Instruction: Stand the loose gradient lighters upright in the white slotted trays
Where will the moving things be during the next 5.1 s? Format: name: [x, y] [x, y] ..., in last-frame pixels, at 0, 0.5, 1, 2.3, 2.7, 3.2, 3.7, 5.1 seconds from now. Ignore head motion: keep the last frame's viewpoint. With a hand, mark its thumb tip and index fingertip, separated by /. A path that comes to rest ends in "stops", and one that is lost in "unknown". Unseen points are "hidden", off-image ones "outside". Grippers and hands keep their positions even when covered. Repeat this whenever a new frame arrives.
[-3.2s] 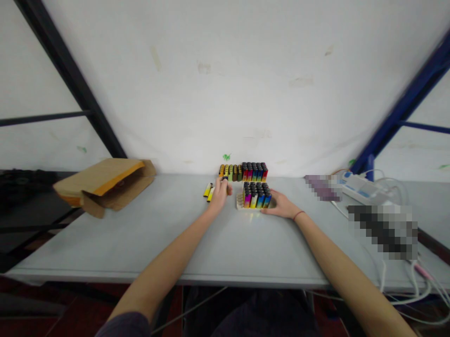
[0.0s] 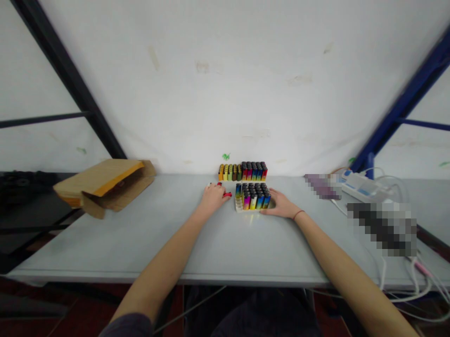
red gradient lighter: [227, 195] [220, 182] [224, 189] [220, 184] [229, 183] [237, 191] stops
left hand: [230, 197]/[225, 198] [228, 177]/[225, 180] [225, 178]/[227, 185] [219, 175]/[218, 181] [235, 185]/[234, 182] [241, 196]/[242, 190] [240, 193]/[240, 191] [228, 179]/[227, 181]

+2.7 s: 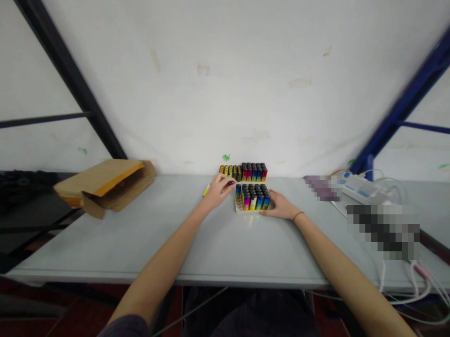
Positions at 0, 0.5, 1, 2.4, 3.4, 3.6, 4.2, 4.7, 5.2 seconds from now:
red gradient lighter: [229, 184] [237, 192] stops
red gradient lighter: [218, 186] [218, 186] [218, 186] [223, 183] [221, 190] [220, 191] [223, 189] [238, 196] [238, 197]
left hand: [235, 186]/[234, 183] [241, 197]/[241, 191] [240, 194]/[240, 192] [228, 180]/[227, 182] [219, 181]/[221, 192] [217, 178]/[221, 192] [221, 178]/[224, 191] [242, 194]/[242, 193] [241, 194]/[240, 192]

